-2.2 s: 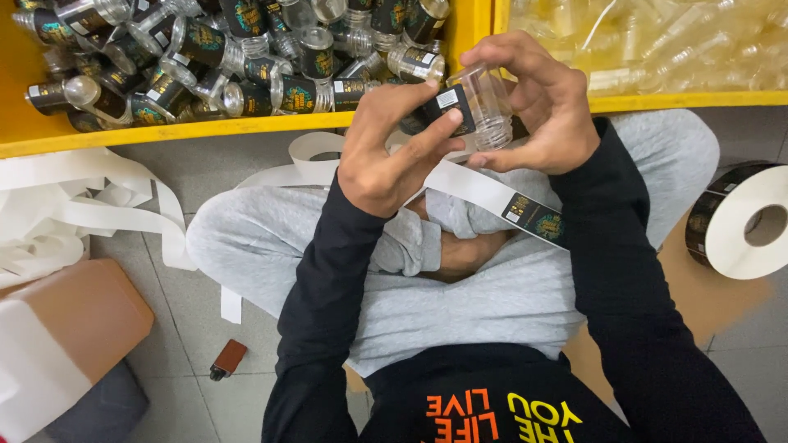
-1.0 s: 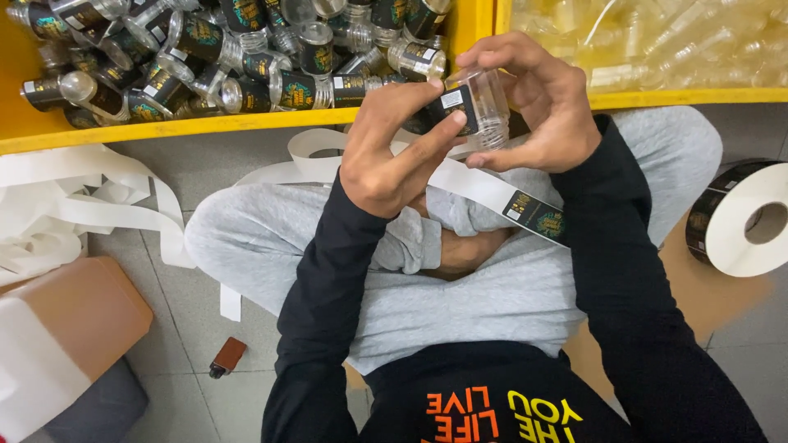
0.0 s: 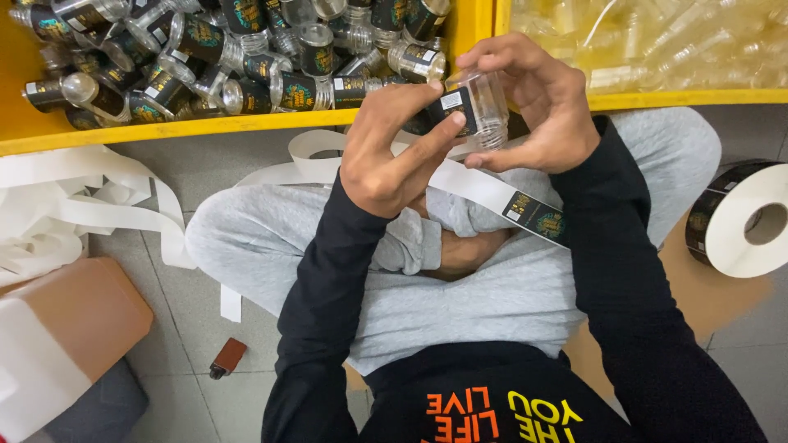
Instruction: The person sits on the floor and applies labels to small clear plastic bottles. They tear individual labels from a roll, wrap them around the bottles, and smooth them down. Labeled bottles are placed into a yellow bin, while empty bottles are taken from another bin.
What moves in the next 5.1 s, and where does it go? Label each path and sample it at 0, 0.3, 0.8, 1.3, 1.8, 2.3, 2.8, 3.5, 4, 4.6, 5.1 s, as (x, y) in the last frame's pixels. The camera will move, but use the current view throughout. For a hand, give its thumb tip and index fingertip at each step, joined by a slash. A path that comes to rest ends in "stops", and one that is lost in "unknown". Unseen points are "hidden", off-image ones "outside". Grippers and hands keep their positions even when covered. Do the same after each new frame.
small clear plastic bottle: (480, 108) (478, 108) (478, 107) (476, 109) (477, 110) (476, 109) (477, 109) (471, 116) (460, 136) (458, 134) (443, 115)
black printed label: (448, 112) (445, 113) (443, 115) (444, 114) (445, 115) (446, 114) (446, 114) (438, 120) (435, 139) (429, 140) (431, 126)
left hand: (458, 132)/(459, 117) (455, 137)/(457, 118) (452, 138)/(454, 118) (454, 140)/(455, 120) (453, 139)/(455, 120) (454, 137)/(455, 120) (456, 139)/(456, 116) (469, 164)/(456, 122) (468, 161)/(439, 112) (446, 135)/(444, 100) (422, 117)/(414, 95)
right hand: (475, 164)/(486, 72) (473, 160)/(484, 70) (471, 161)/(484, 71) (470, 164)/(483, 75) (471, 163)/(482, 76) (472, 163)/(485, 74) (471, 165)/(487, 74) (476, 174)/(486, 79) (467, 190)/(465, 105) (463, 192)/(457, 100) (460, 159)/(485, 71)

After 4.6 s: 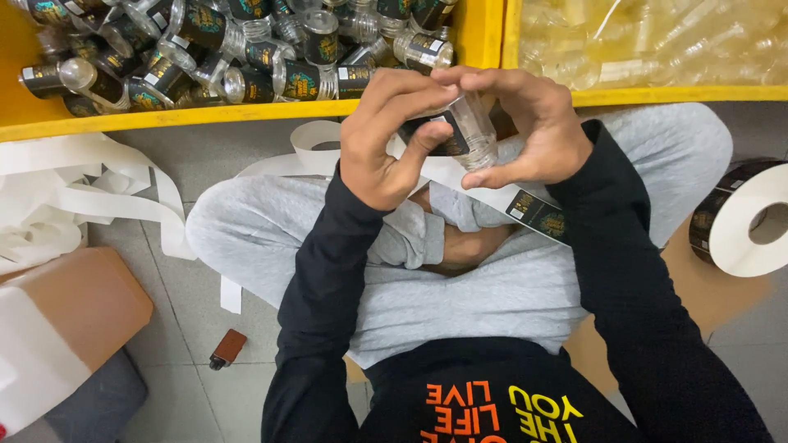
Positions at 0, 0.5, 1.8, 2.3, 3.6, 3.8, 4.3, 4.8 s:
small clear plastic bottle: (465, 128) (451, 108) (446, 91) stops
black printed label: (436, 134) (438, 119) (446, 92) stops
left hand: (454, 129)/(453, 93) (430, 110)/(422, 87) (448, 111)/(428, 69) (429, 100)/(427, 65) (449, 107)/(436, 63) (427, 103)/(434, 65) (428, 104)/(435, 65) (441, 113)/(431, 61)
right hand: (469, 188)/(466, 94) (466, 154)/(495, 64) (479, 120)/(503, 55) (469, 129)/(479, 61) (473, 116)/(482, 47) (474, 115)/(482, 49) (481, 109)/(484, 53) (483, 107)/(492, 71)

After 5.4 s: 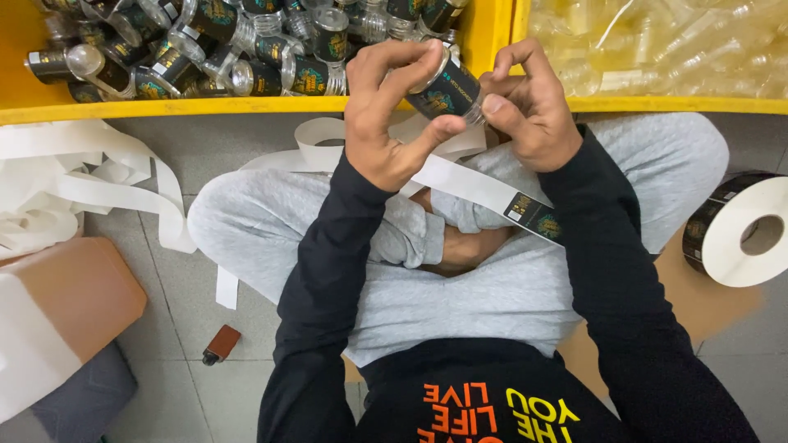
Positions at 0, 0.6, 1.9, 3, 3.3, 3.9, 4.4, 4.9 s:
small clear plastic bottle: (447, 90) (451, 89) (452, 92) (457, 91) (462, 93) (462, 91) (475, 97) (479, 99)
black printed label: (447, 92) (454, 93) (454, 96) (462, 96) (466, 98) (465, 94) (477, 100) (482, 102)
left hand: (472, 122)/(442, 53) (459, 117)/(448, 55) (468, 120)/(448, 59) (447, 110)/(446, 71) (444, 110)/(447, 72) (477, 129)/(450, 67) (458, 121)/(451, 77) (472, 142)/(454, 84)
right hand: (490, 107)/(502, 77) (491, 104)/(499, 79) (489, 103)/(495, 77) (485, 120)/(486, 82) (498, 112)/(491, 88) (495, 109)/(492, 83) (517, 86)/(496, 100) (526, 91)/(497, 104)

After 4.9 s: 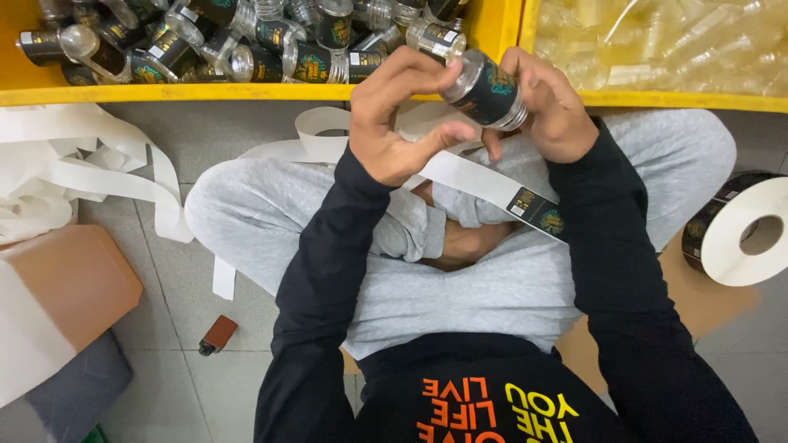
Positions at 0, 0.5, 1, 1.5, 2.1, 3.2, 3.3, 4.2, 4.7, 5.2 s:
small clear plastic bottle: (485, 91) (489, 95) (475, 94) (461, 72) outside hidden hidden hidden hidden hidden
black printed label: (488, 95) (492, 97) (478, 94) (460, 74) outside hidden hidden hidden hidden hidden
black printed label: (539, 214) (539, 214) (539, 214) (539, 214) (539, 214) (543, 210) (542, 210) (474, 165) (481, 149) (493, 157)
white label backing strip: (478, 181) (478, 181) (478, 181) (478, 181) (478, 181) (496, 182) (493, 181) (402, 116) (427, 106) (446, 121)
roll of black labels: (747, 230) (747, 230) (747, 230) (747, 230) (747, 230) (754, 234) (755, 235) (768, 248) (776, 233) (776, 233)
left hand: (477, 136)/(460, 76) (426, 105)/(455, 89) (439, 136)/(449, 84) (438, 115)/(418, 85) (218, 38)/outside (484, 197)/(508, 170) (482, 202)/(509, 170) (419, 175)/(424, 88) (428, 129)/(440, 87) (471, 133)/(470, 107)
right hand: (534, 84)/(502, 97) (530, 75)/(506, 96) (516, 125)/(502, 70) (486, 106)/(499, 42) (502, 92)/outside (504, 67)/outside (509, 61)/outside (492, 106)/(477, 50) (471, 140)/(469, 88) (467, 134)/(474, 57)

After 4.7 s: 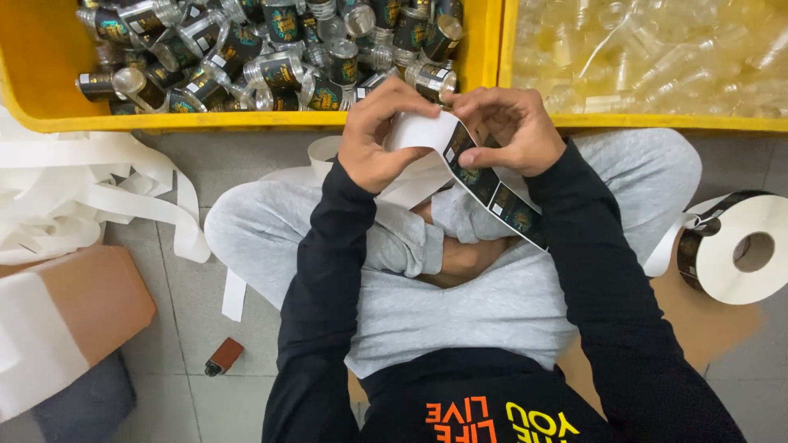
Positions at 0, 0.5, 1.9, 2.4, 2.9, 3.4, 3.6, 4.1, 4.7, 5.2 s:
black printed label: (472, 166) (483, 172) (491, 117) (488, 122) (456, 98) (466, 106) (464, 103) (431, 96) (370, 82) (363, 75)
white label backing strip: (425, 130) (442, 141) (452, 151) (439, 188) (488, 182) stops
left hand: (427, 151)/(435, 115) (462, 152)/(460, 131) (421, 168)/(418, 142) (369, 223)/(382, 169) (415, 143)/(389, 112) (474, 117)/(472, 91) (469, 118)/(468, 87) (433, 122)/(416, 83) (385, 121)/(355, 67) (379, 118)/(353, 59)
right hand: (465, 162)/(461, 119) (462, 157)/(464, 95) (505, 98)/(503, 91) (515, 89)/(518, 80) (498, 105)/(498, 79) (499, 131)/(487, 100) (505, 134)/(482, 96) (528, 84)/(516, 54) (527, 76)/(543, 51) outside

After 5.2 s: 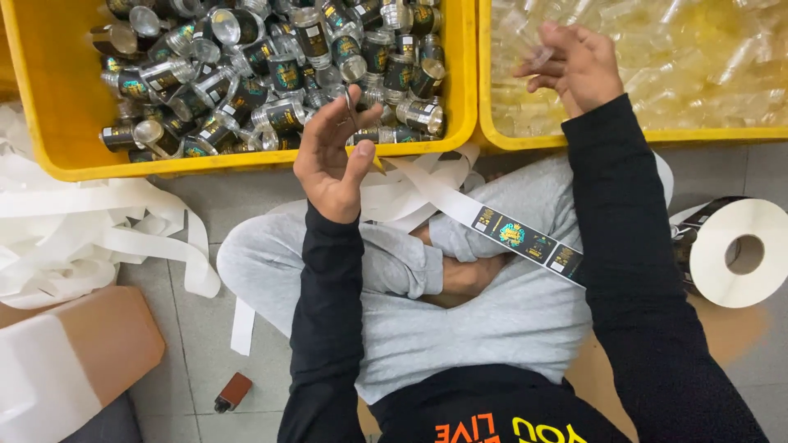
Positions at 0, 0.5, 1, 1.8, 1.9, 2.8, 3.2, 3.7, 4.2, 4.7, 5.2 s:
black printed label: (351, 116) (395, 134) (425, 141) (402, 134) (401, 133) (405, 145) (424, 151) (428, 153) (421, 148) (426, 146) (413, 148)
small clear plastic bottle: (542, 55) (499, 66) (455, 123) (448, 134) (447, 134) (447, 142) (449, 142) (448, 144) (448, 142) (449, 140) (437, 139)
left hand: (369, 150)/(343, 104) (406, 159)/(386, 110) (432, 173)/(416, 126) (410, 172)/(393, 118) (408, 167)/(392, 118) (418, 172)/(392, 114) (430, 181)/(411, 120) (431, 186)/(412, 123) (427, 179)/(405, 121) (429, 189)/(412, 125) (420, 178)/(394, 124)
right hand: (549, 31)/(542, 39) (496, 92)/(503, 37) (476, 147)/(471, 109) (458, 171)/(471, 101) (459, 171)/(469, 105) (451, 171)/(464, 100) (447, 171)/(462, 99) (444, 170)/(457, 96) stops

